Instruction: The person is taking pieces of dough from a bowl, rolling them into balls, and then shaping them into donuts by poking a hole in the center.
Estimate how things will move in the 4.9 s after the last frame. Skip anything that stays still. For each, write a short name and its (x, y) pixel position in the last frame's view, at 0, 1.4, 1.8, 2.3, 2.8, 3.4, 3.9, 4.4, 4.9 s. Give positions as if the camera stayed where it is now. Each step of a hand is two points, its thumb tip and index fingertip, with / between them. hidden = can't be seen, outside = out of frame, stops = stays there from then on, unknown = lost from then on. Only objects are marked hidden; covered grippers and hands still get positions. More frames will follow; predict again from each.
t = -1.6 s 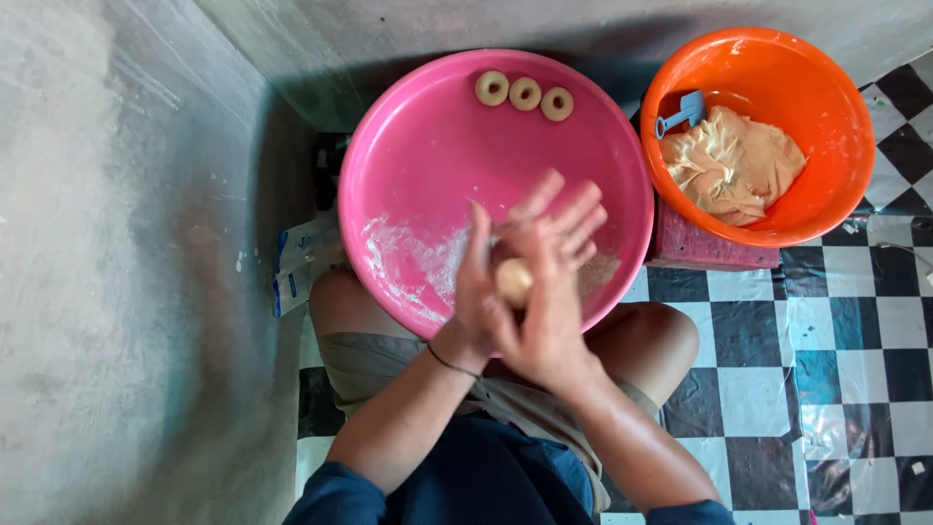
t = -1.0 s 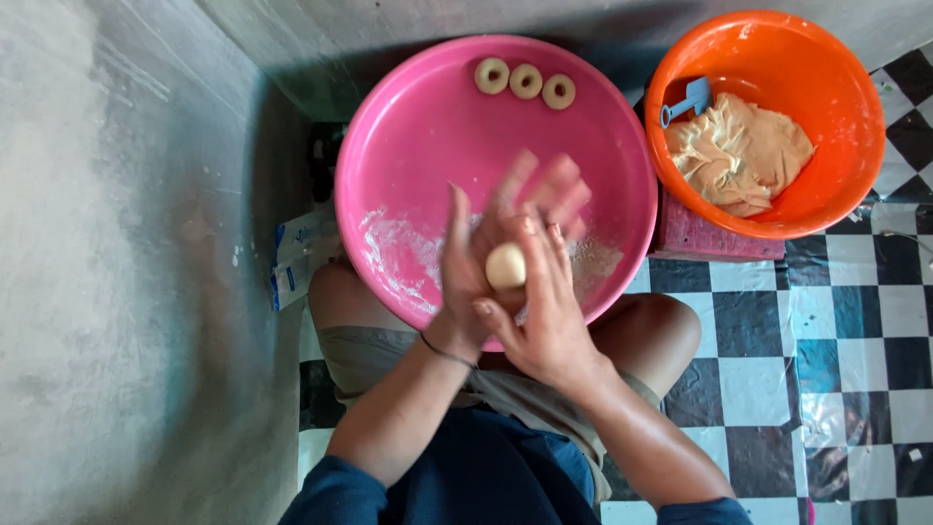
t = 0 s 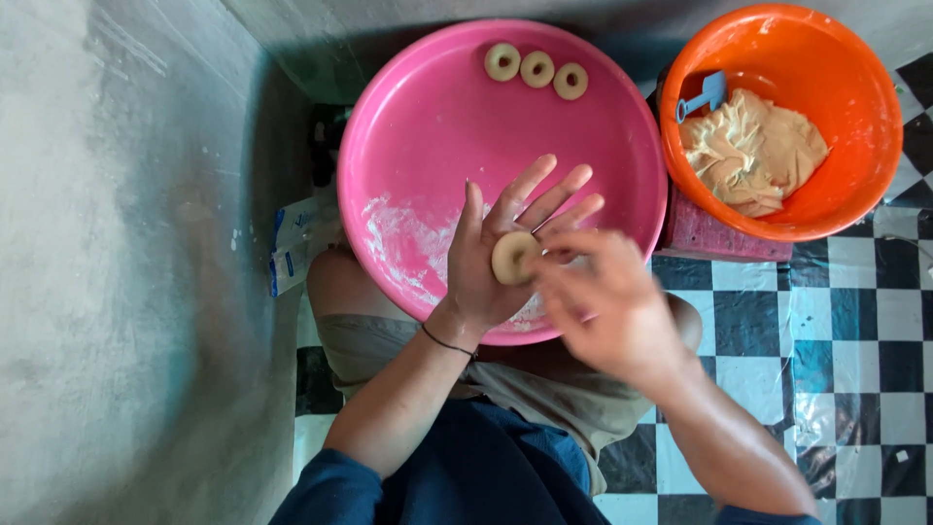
small round piece of dough: (516, 258) (312, 228) (406, 233) (476, 247) (516, 233) (516, 245) (486, 223) (483, 226) (485, 234)
left hand: (470, 189)/(547, 163) (311, 216)/(293, 156) (356, 190)/(411, 158) (433, 193)/(493, 161) (505, 247)/(511, 224) (511, 258)/(513, 238) (449, 200)/(505, 192) (456, 196)/(506, 178) (442, 193)/(496, 177)
right hand: (553, 285)/(534, 257) (410, 253)/(386, 233) (483, 279)/(444, 249) (511, 247)/(497, 205) (520, 234)/(522, 206) (520, 251)/(512, 216) (499, 252)/(499, 222) (493, 260)/(481, 230) (486, 257)/(491, 230)

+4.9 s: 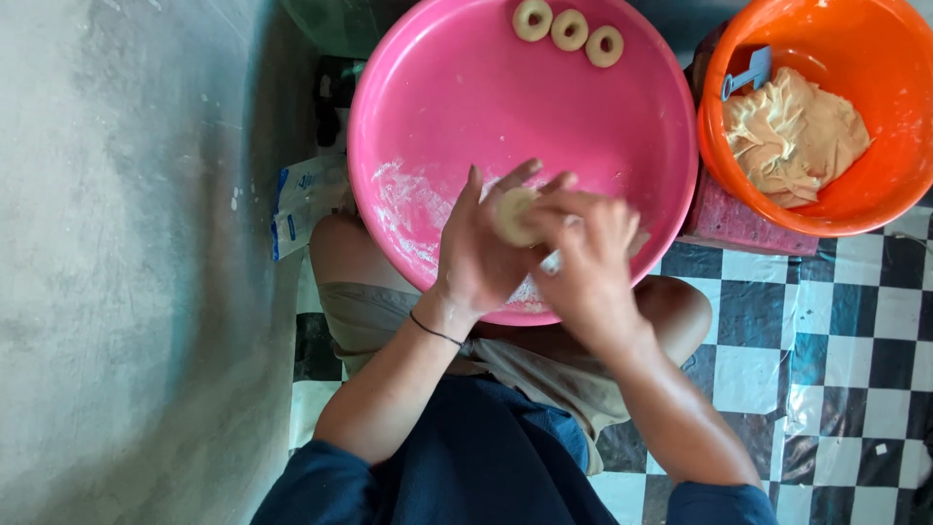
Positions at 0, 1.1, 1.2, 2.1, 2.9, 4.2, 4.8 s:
small round piece of dough: (516, 216) (513, 221) (512, 217) (518, 211) (530, 208) (518, 234) (519, 241)
left hand: (472, 168)/(532, 155) (505, 185)/(540, 173) (506, 183)/(543, 182) (520, 183)/(539, 196) (530, 180)/(530, 154) (488, 166)/(538, 151) (504, 176)/(550, 167)
right hand: (515, 241)/(527, 213) (526, 282)/(504, 229) (525, 269)/(509, 227) (511, 280)/(506, 217) (518, 277)/(509, 208) (546, 260)/(565, 216) (528, 248)/(523, 244)

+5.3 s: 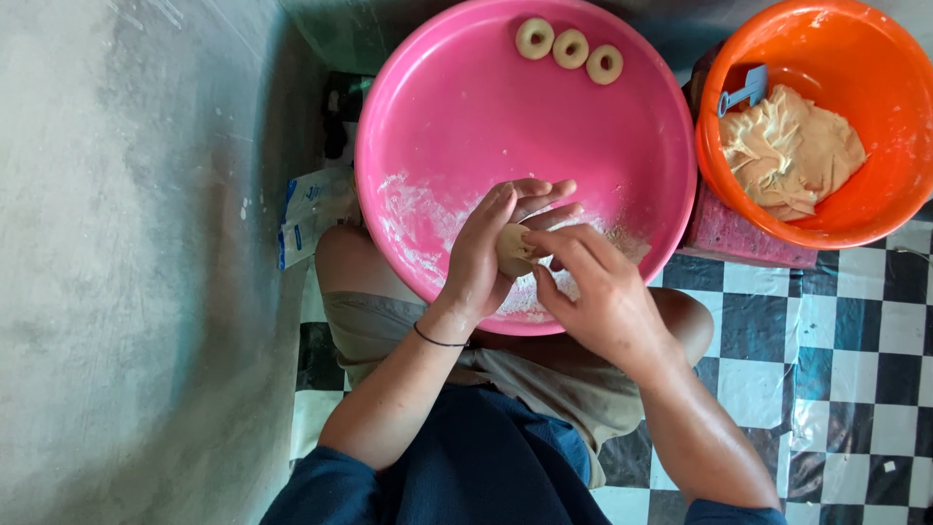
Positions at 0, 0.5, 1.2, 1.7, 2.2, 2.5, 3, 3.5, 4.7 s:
small round piece of dough: (516, 249) (516, 249) (507, 247) (522, 249) (529, 255) (554, 251) (542, 230) (548, 241) (527, 239)
left hand: (507, 187)/(542, 184) (512, 193)/(538, 195) (487, 186)/(526, 182) (504, 194)/(544, 175) (512, 200)/(549, 158) (515, 224)/(550, 244) (518, 218)/(548, 231) (529, 243)/(537, 251) (514, 204)/(549, 201)
right hand: (539, 258)/(527, 241) (533, 262)/(529, 253) (647, 242)/(654, 228) (549, 275)/(549, 254) (544, 274)/(549, 234) (562, 263)/(570, 231) (571, 251)/(578, 227) (574, 247)/(566, 214) (539, 274)/(532, 239)

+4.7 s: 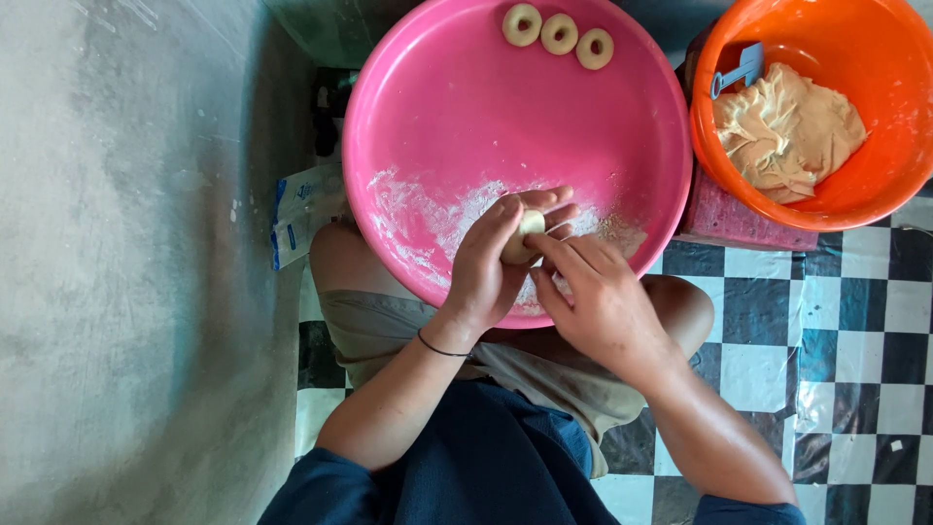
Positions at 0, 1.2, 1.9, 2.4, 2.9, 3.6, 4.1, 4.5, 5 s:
small round piece of dough: (522, 236) (503, 231) (514, 239) (522, 241) (514, 241) (519, 239) (512, 235) (508, 240) (506, 241)
left hand: (508, 201)/(544, 197) (487, 189)/(520, 183) (504, 198)/(538, 199) (519, 205)/(549, 207) (508, 201)/(537, 209) (492, 187)/(539, 177) (504, 201)/(527, 176) (495, 198)/(531, 199) (496, 197)/(522, 201)
right hand: (535, 271)/(527, 236) (544, 263)/(521, 227) (539, 266)/(516, 239) (542, 267)/(521, 243) (535, 283)/(521, 248) (534, 267)/(539, 239) (511, 266)/(514, 237) (514, 278)/(512, 253) (513, 276)/(510, 248)

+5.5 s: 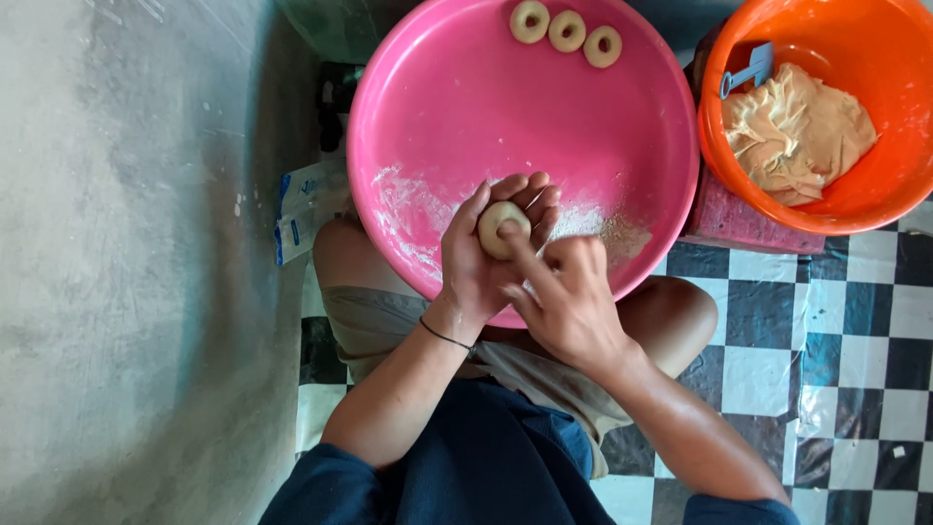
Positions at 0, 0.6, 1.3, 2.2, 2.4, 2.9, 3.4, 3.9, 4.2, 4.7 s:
small round piece of dough: (504, 230) (520, 234) (527, 248) (517, 242) (516, 244) (518, 248) (515, 244) (525, 247) (522, 247) (535, 262)
left hand: (482, 185)/(518, 181) (501, 206)/(537, 152) (518, 211)/(564, 170) (505, 199)/(544, 177) (512, 210)/(545, 186) (520, 211)/(552, 193) (509, 204)/(544, 178) (516, 207)/(559, 166) (524, 217)/(554, 161) (557, 307)/(564, 200)
right hand: (497, 290)/(498, 237) (513, 274)/(521, 231) (519, 273)/(528, 216) (516, 263)/(522, 243) (517, 261)/(521, 242) (529, 242)/(529, 226) (512, 259)/(520, 212) (496, 287)/(530, 211) (530, 261)/(539, 211) (565, 262)/(554, 219)

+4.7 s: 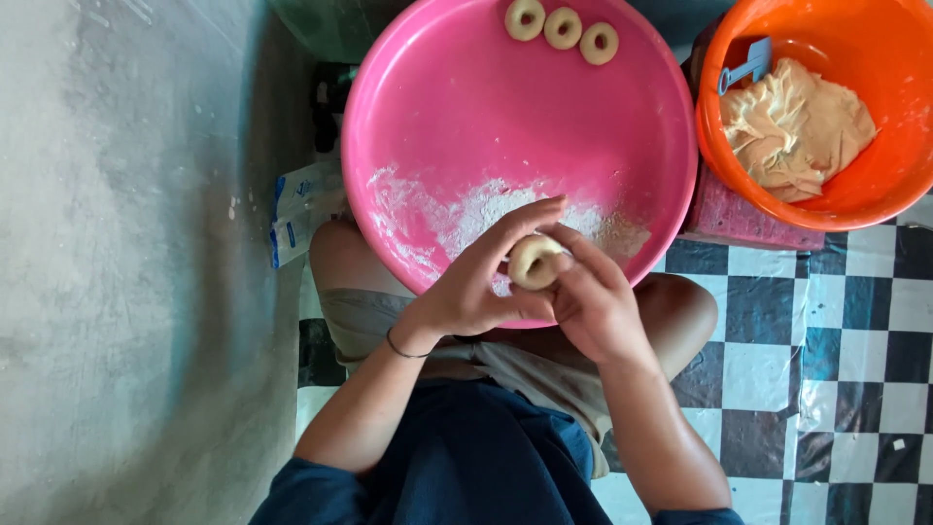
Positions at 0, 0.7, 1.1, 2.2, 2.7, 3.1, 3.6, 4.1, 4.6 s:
small round piece of dough: (535, 262) (533, 271) (532, 280) (534, 284) (530, 280) (528, 272) (529, 253) (517, 220) (513, 230)
left hand: (558, 309)/(565, 200) (567, 312)/(559, 239) (567, 330)/(566, 248) (561, 333)/(567, 253) (561, 319)/(563, 241) (562, 314)/(558, 235) (570, 294)/(554, 210) (482, 184)/(517, 168) (487, 201)/(493, 151)
right hand: (566, 261)/(554, 218) (597, 249)/(554, 212) (594, 247)/(559, 199) (571, 258)/(557, 204) (578, 247)/(560, 195) (576, 239)/(558, 188) (559, 249)/(559, 187) (552, 255)/(558, 217) (507, 269)/(514, 230)

